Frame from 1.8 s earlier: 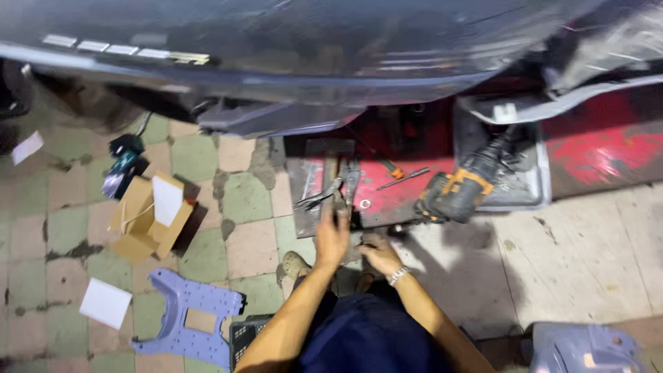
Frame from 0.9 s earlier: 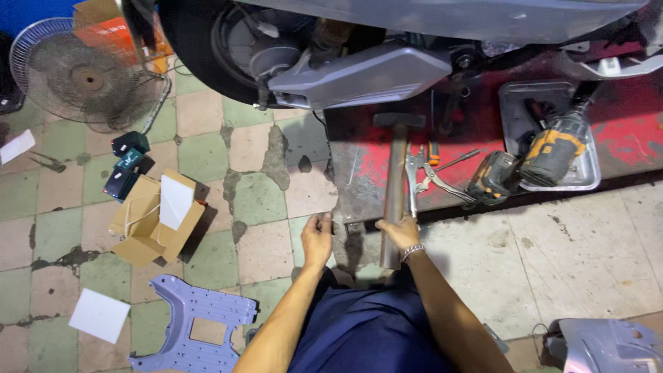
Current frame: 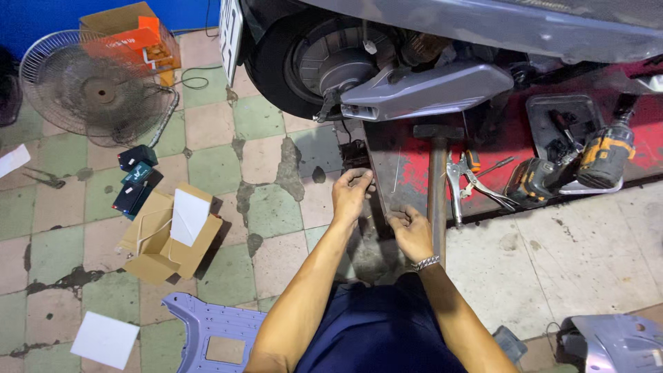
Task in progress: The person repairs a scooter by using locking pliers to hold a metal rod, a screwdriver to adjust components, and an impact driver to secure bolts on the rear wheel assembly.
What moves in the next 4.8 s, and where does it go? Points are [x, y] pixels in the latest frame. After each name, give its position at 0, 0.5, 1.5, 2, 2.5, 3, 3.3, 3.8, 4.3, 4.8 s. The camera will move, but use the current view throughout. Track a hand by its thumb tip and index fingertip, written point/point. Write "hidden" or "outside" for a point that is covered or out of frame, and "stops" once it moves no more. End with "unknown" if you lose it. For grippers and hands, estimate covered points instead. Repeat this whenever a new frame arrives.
orange and black impact driver: [599, 157] [599, 157] [615, 181] [541, 235] [511, 288] [556, 290] [560, 282] [514, 289] [447, 318] [414, 325]
long metal socket bit: [495, 166] [495, 166] [495, 166] [495, 166] [500, 167] [513, 172] [483, 195] [448, 208] [388, 229] [367, 231]
short black impact socket: [625, 106] [628, 112] [634, 124] [526, 185] [455, 162] [449, 165] stops
left hand: [370, 175]/[371, 174] [363, 156]/[366, 157] [482, 200]/[488, 205] [527, 190]/[525, 201] [483, 175]/[475, 162] [526, 175]/[525, 180] [504, 193]/[506, 202] [480, 210]/[480, 220] [367, 187]/[372, 181] [358, 183]/[364, 183]
right hand: [390, 215]/[392, 207] [380, 164]/[384, 159] [573, 183]/[597, 177] [524, 248]/[526, 244] [494, 304]/[495, 292] [528, 295]/[531, 278] [521, 279]/[521, 278] [482, 300]/[478, 283] [427, 326]/[428, 310] [386, 339]/[390, 325]

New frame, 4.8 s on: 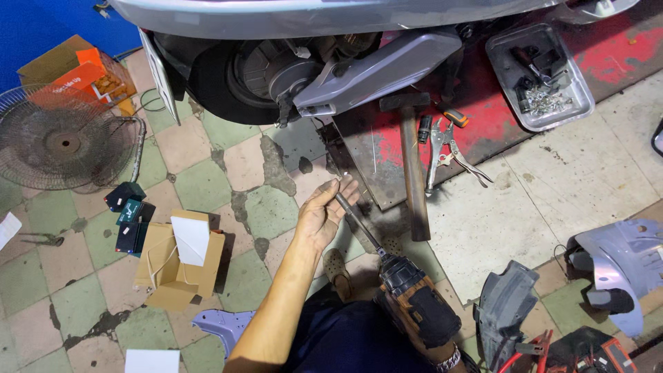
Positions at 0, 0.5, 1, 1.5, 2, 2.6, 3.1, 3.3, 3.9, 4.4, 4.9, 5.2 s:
orange and black impact driver: [416, 298] [419, 296] [375, 251] [371, 205] [370, 192] [369, 194] [371, 197] [374, 195] [338, 235] [277, 258] [317, 244] [352, 222]
long metal socket bit: [356, 220] [356, 215] [344, 184] [339, 146] [339, 138] [336, 130] [338, 133] [339, 130] [330, 149] [308, 174] [321, 163] [326, 146]
scooter rear wheel: [264, 78] [264, 78] [264, 78] [264, 78] [264, 78] [264, 78] [264, 78] [264, 78] [239, 100] [251, 103] [261, 88] [261, 88]
left hand: [333, 183]/[340, 180] [327, 183]/[331, 184] [335, 156]/[327, 149] [344, 141]/[326, 117] [340, 128]/[321, 110] [346, 145]/[359, 146] [353, 151]/[369, 161] [354, 149]/[369, 158] [241, 110]/[223, 93] [226, 105]/[224, 93] [228, 132]/[229, 126] [327, 159]/[339, 161]
right hand: [396, 315]/[396, 302] [387, 298]/[394, 290] [358, 256]/[356, 247] [347, 209]/[350, 209] [347, 200]/[351, 195] [350, 201]/[355, 187] [355, 206]/[359, 192] [358, 205]/[360, 194] [324, 215]/[328, 206] [258, 245]/[268, 242] [300, 240]/[310, 230] [331, 220]/[340, 215]

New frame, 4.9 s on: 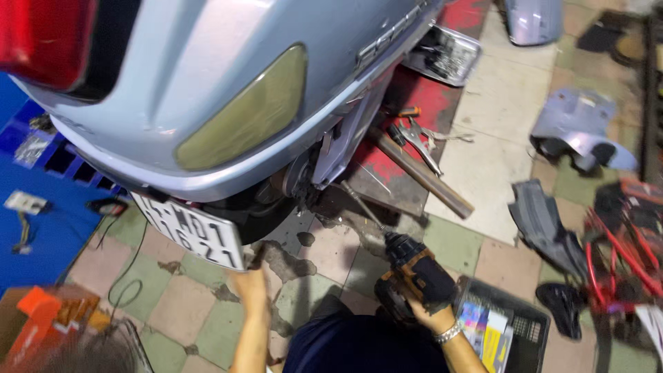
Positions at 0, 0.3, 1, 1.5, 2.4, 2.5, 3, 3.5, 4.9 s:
orange and black impact driver: [417, 274] [424, 233] [423, 207] [426, 208] [423, 210] [420, 209] [421, 209] [422, 208] [301, 335]
long metal socket bit: [363, 206] [359, 189] [364, 175] [356, 175] [357, 181] [352, 180] [360, 181] [359, 179] [237, 354]
scooter rear wheel: [271, 202] [271, 202] [271, 202] [271, 202] [253, 182] [250, 177] [257, 174] stops
left hand: [262, 244]/[255, 240] [371, 198]/[378, 193] [371, 179]/[375, 172] [313, 228]/[317, 221] [209, 256]/[202, 235] [207, 253]/[202, 233] [379, 195]/[385, 190] [388, 192]/[395, 188] [208, 355]/[217, 351]
right hand: [400, 283]/[401, 267] [407, 246]/[409, 236] [411, 222]/[410, 215] [411, 224]/[416, 227] [407, 225]/[405, 215] [404, 223]/[405, 219] [410, 219]/[407, 208] [408, 213]/[407, 204] [298, 352]/[285, 332]

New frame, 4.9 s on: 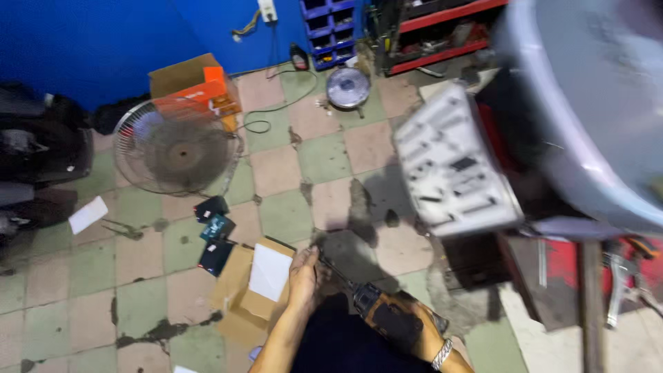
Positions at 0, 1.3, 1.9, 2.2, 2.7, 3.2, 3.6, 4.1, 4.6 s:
orange and black impact driver: [392, 316] [390, 119] [410, 64] [455, 44] [479, 43] [480, 43] [478, 39] [469, 59] [471, 41]
long metal socket bit: [336, 271] [459, 78] [471, 98] [488, 80] [499, 76] [500, 80] [498, 92] [487, 96] [497, 95]
scooter rear wheel: [479, 173] [479, 173] [479, 173] [479, 173] [479, 173] [479, 173] [479, 173] [459, 207] [463, 179]
left hand: [316, 248]/[321, 252] [477, 51]/[471, 58] [490, 85]/[486, 93] [495, 81]/[491, 93] [505, 89]/[497, 100] [507, 85]/[493, 98] [498, 32]/[499, 45] [382, 172]/[381, 177] [495, 17]/[500, 28]
right hand: [380, 324]/[381, 300] [403, 114]/[408, 126] [421, 70]/[420, 83] [465, 45]/[465, 54] [491, 41]/[487, 47] [493, 44]/[481, 53] [496, 43]/[487, 48] [480, 49]/[472, 57] [489, 45]/[481, 54]

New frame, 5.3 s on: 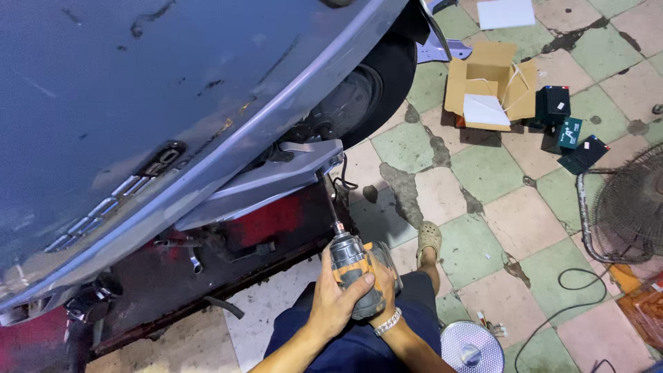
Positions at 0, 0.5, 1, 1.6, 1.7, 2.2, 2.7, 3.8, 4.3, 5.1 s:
orange and black impact driver: [355, 275] [356, 278] [391, 293] [436, 229] [468, 209] [500, 50] outside outside outside outside
long metal socket bit: [330, 204] [331, 204] [354, 219] [383, 205] [382, 191] [377, 127] [373, 74] hidden hidden hidden
short black impact socket: hidden hidden hidden hidden hidden hidden [223, 98] [207, 97] outside [280, 8]
left hand: [371, 278]/[351, 242] [372, 280]/[355, 245] [339, 214]/[357, 219] [374, 210]/[381, 217] [400, 201]/[406, 203] [421, 93]/[430, 90] [373, 73]/[383, 78] [210, 82]/[205, 108] outside outside
right hand: [348, 273]/[355, 259] [352, 270]/[359, 249] [378, 300]/[383, 282] [444, 227]/[444, 220] [474, 200]/[471, 192] [478, 52]/[471, 48] outside outside outside outside

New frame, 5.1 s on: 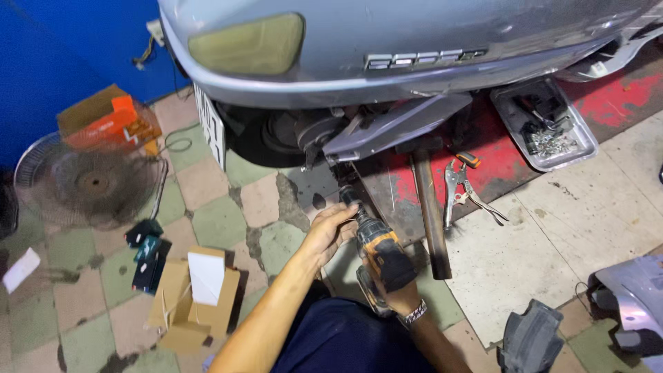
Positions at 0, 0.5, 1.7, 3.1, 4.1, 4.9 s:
orange and black impact driver: [383, 257] [445, 297] [596, 264] [474, 225] [372, 223] [368, 216]
short black impact socket: [349, 197] [434, 225] [559, 205] [418, 185] [342, 162] [339, 160]
left hand: [351, 208]/[352, 210] [399, 216]/[402, 222] [466, 196]/[465, 185] [344, 153]/[339, 159] [350, 160]/[349, 165] [346, 162]/[349, 166]
right hand: [366, 263]/[368, 253] [419, 290]/[421, 290] [566, 267]/[573, 256] [464, 243]/[456, 235] [362, 233]/[358, 220] [352, 217]/[355, 206]

